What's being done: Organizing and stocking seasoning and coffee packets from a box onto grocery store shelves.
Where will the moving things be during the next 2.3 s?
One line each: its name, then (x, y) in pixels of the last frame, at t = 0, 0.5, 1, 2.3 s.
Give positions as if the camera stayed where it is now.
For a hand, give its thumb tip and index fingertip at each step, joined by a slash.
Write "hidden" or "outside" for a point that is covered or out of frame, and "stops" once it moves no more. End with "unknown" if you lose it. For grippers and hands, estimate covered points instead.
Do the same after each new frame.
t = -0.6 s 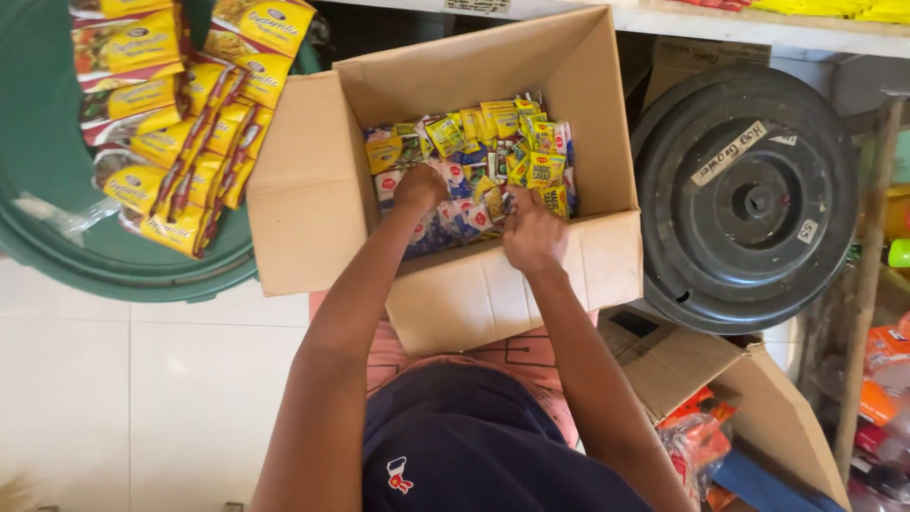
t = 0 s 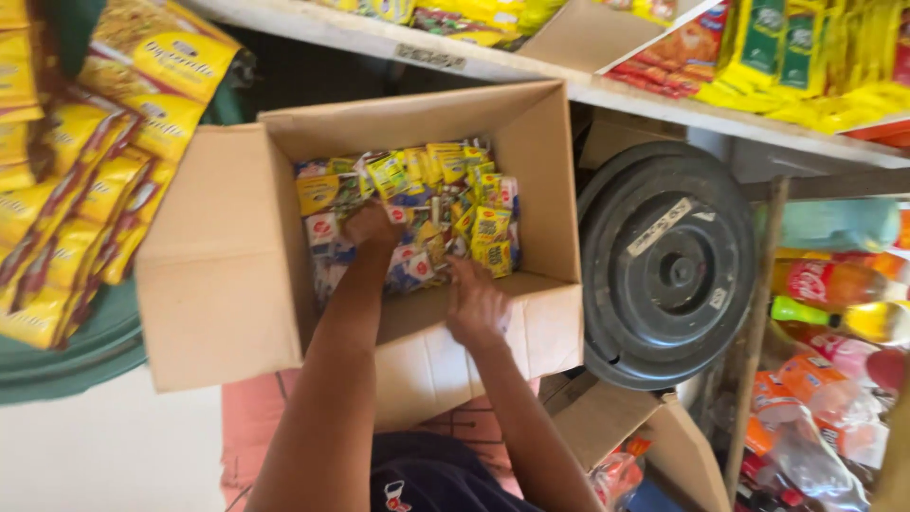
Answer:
strip of blue and white seasoning packets: (397, 222) (398, 219) (407, 217) (393, 285)
left hand: (409, 225)/(373, 211) (402, 213)/(373, 196) (402, 217)/(391, 211) (339, 272)/(341, 271)
right hand: (457, 282)/(450, 259) (455, 281)/(457, 267) (454, 281)/(458, 273) (460, 313)/(437, 275)

